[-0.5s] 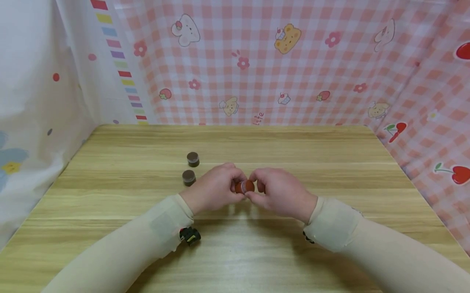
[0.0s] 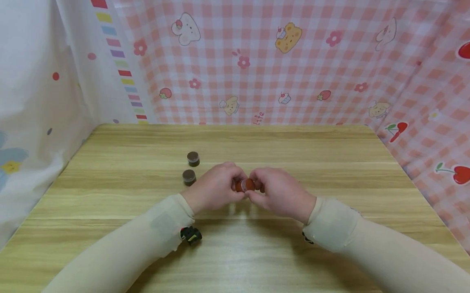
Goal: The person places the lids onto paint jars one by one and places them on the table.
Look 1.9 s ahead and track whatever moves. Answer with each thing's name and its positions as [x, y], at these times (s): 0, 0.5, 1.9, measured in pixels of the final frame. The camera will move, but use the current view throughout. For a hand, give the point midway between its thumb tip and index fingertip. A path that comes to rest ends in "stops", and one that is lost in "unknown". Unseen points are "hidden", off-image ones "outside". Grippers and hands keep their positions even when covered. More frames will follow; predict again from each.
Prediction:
small orange-red paint jar with lid: [245, 186] [245, 182] [221, 154]
left hand: [245, 188] [245, 186] [221, 160]
right hand: [247, 190] [244, 185] [282, 153]

